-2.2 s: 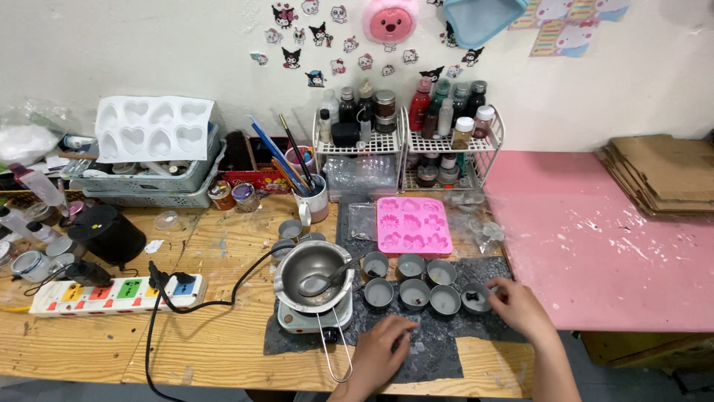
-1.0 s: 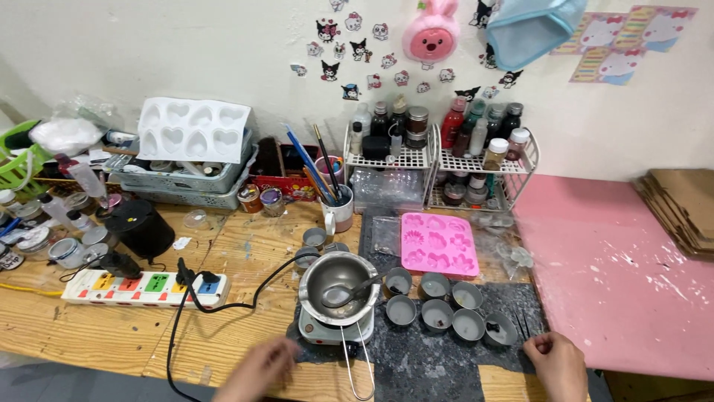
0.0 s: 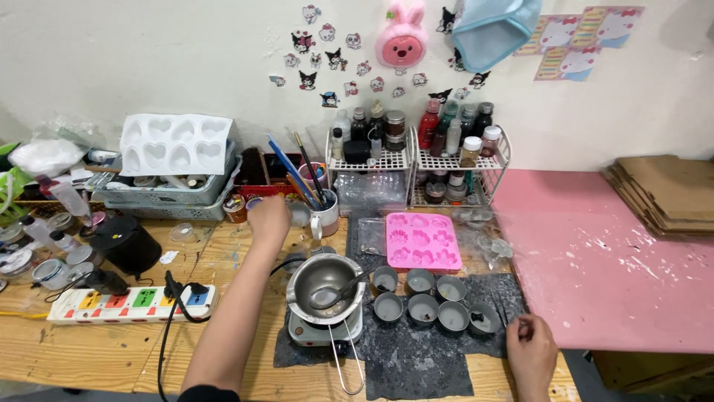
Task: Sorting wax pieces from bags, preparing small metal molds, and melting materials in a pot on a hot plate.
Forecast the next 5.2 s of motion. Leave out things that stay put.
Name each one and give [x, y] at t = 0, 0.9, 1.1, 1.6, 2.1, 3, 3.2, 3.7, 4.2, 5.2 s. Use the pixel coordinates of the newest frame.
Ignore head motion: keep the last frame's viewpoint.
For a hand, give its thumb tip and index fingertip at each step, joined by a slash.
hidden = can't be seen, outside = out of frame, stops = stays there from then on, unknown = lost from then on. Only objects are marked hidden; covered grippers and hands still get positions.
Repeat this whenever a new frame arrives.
small round metal cup: [297, 214] [482, 284] stops
left hand: [284, 218]/[281, 216] [352, 325]/[349, 330] [333, 366]/[331, 392] [355, 351]/[369, 342] [345, 346]/[353, 359] [335, 350]/[336, 363] [349, 344]/[340, 373] [354, 353]/[335, 366] [354, 336]/[357, 355] [357, 357]/[333, 348]
right hand: [512, 323]/[518, 327] [494, 278]/[493, 270] [490, 278]/[494, 270] [373, 283]/[370, 262] [372, 284]/[363, 277] [352, 353]/[352, 378] [377, 366]/[372, 384] [403, 374]/[391, 383] [397, 377]/[388, 378] [411, 371]/[401, 370]

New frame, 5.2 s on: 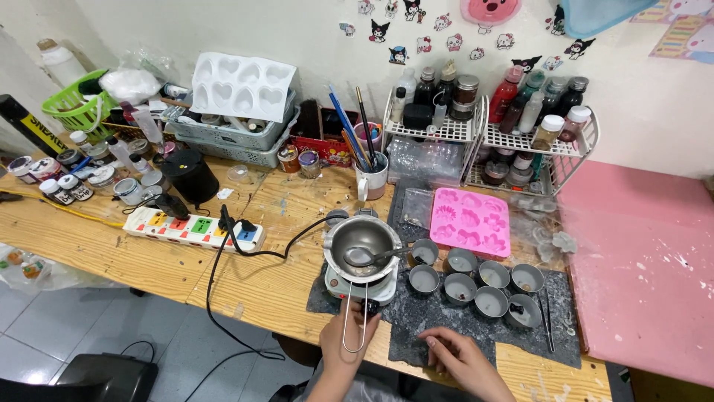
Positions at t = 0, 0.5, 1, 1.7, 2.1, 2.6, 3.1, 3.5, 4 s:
left hand: [378, 318]/[357, 304] [333, 288]/[365, 306] [364, 295]/[369, 324] [366, 297]/[379, 330] [361, 291]/[375, 321] [363, 295]/[383, 321] [363, 303]/[379, 313] [363, 303]/[378, 309] [365, 302]/[379, 306]
right hand: [430, 343]/[420, 340] [426, 294]/[428, 272] [406, 250]/[397, 246] [407, 262]/[402, 258] [408, 267]/[397, 249] [411, 266]/[402, 260] [415, 233]/[408, 226] [417, 236]/[409, 231] [416, 236]/[411, 233]

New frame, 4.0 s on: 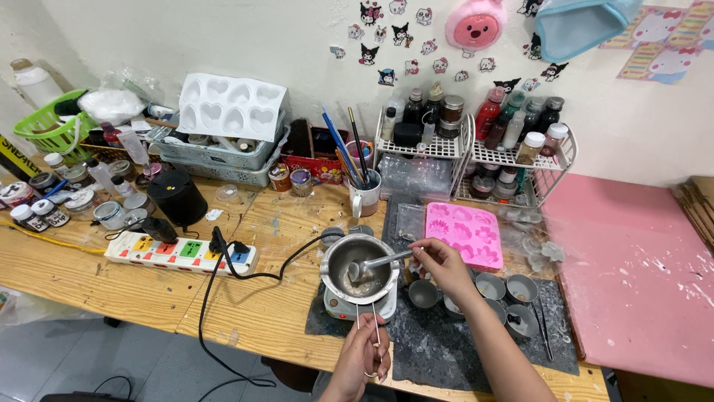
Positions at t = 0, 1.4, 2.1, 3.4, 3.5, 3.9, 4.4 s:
metal spoon: [374, 264] [391, 267] [377, 274] stops
small round metal cup: [424, 265] [424, 265] [424, 265] [424, 265] [426, 267] [430, 266] [466, 268]
left hand: [369, 320]/[382, 323] [393, 345]/[401, 327] [370, 331]/[385, 325] [394, 392]/[397, 346] [402, 396]/[409, 362] [441, 349]/[447, 332] [450, 260]/[453, 243]
right hand: [416, 251]/[410, 248] [424, 257]/[422, 256] [443, 261]/[443, 249] [439, 276]/[439, 268] [433, 266]/[436, 256] [438, 261]/[442, 261] [471, 273]/[478, 275]

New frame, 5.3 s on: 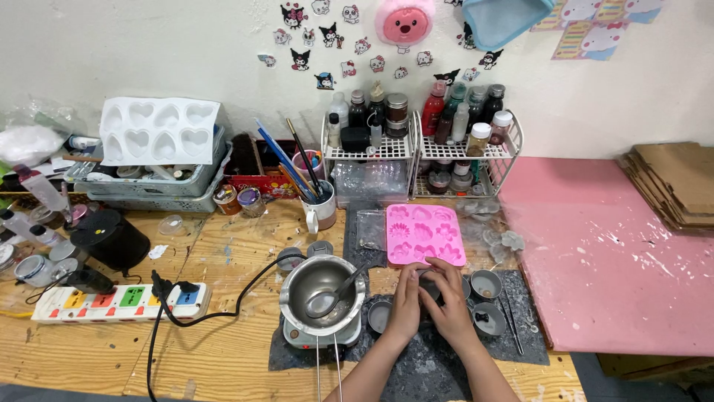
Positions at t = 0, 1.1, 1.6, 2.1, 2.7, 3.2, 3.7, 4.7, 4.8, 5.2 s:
small round metal cup: [427, 281] [417, 277] [387, 283] stops
small round metal cup: [458, 291] [458, 291] [458, 291] [458, 291] [458, 291] [458, 291] [458, 291] [445, 279] stops
left hand: [412, 273]/[426, 268] [405, 274]/[409, 259] [435, 352]/[434, 331] [402, 341]/[397, 324] [400, 332]/[400, 324] [418, 346]/[416, 324] [454, 342]/[460, 309] [451, 327]/[439, 277] [455, 328]/[439, 273] [437, 300]/[435, 278]
right hand: [419, 291]/[423, 275] [435, 276]/[434, 274] [394, 271]/[400, 269] [427, 270]/[434, 269] [426, 266]/[424, 259] [515, 314]/[517, 304] [516, 340]/[507, 329] [453, 272]/[459, 260] [458, 289]/[466, 275] [457, 334]/[468, 296]

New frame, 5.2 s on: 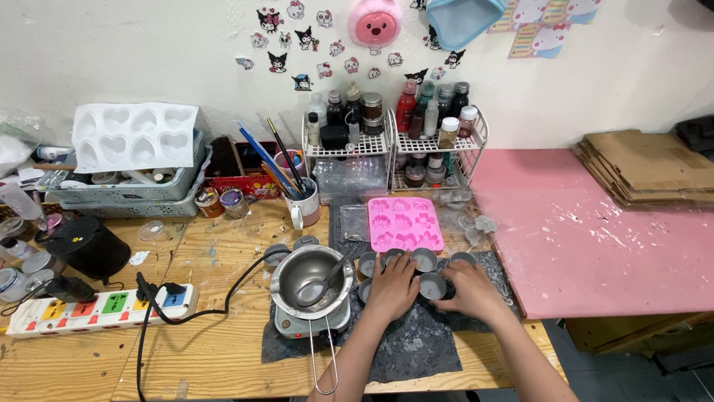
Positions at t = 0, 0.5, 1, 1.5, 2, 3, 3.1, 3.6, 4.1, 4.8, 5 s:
small round metal cup: [462, 261] [460, 264] [447, 259] stops
metal tweezers: hidden [490, 302] [490, 302] [490, 302] [490, 302] [490, 302] [490, 302] [490, 302] [490, 302] [485, 289] [478, 295]
left hand: [417, 280]/[413, 261] [466, 328]/[472, 309] [451, 302]/[452, 299] [456, 306]/[457, 293] [454, 310]/[457, 292] [415, 351]/[419, 345] [414, 350]/[419, 344] [417, 349]/[420, 347] [415, 348]/[420, 345] [424, 344]/[418, 317] [424, 341]/[420, 317]
right hand: [437, 309]/[444, 274] [472, 259]/[478, 261] [467, 250]/[467, 252] [461, 249]/[466, 247] [470, 240]/[471, 226] [454, 324]/[452, 318] [453, 326]/[452, 319] [451, 325]/[452, 315] [507, 303]/[513, 302] [484, 300]/[494, 300] [477, 305]/[487, 304]

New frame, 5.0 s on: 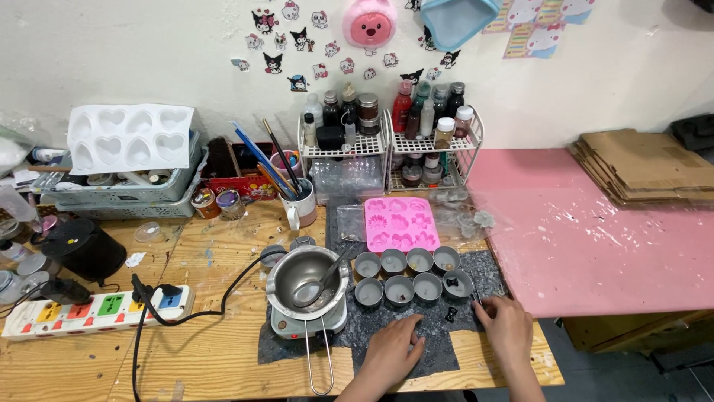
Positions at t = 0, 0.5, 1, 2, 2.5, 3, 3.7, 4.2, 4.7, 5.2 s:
small round metal cup: [427, 287] [427, 287] [427, 287] [427, 287] [427, 287] [427, 287] [425, 275] [304, 296] stops
left hand: [422, 342]/[419, 318] [421, 307]/[415, 286] [410, 287]/[408, 271] [411, 282]/[401, 260] [411, 292]/[407, 275] [407, 320]/[403, 306] [358, 396]/[368, 358] [328, 363]/[334, 368] [311, 339]/[331, 350] [320, 342]/[338, 354]
right hand: [476, 305]/[486, 305] [442, 282]/[447, 267] [405, 216]/[404, 212] [356, 214]/[350, 213] [382, 254]/[375, 244] [432, 311]/[431, 303] [429, 300]/[428, 291] [314, 303]/[311, 296] [331, 269]/[325, 268] [331, 298]/[326, 285]

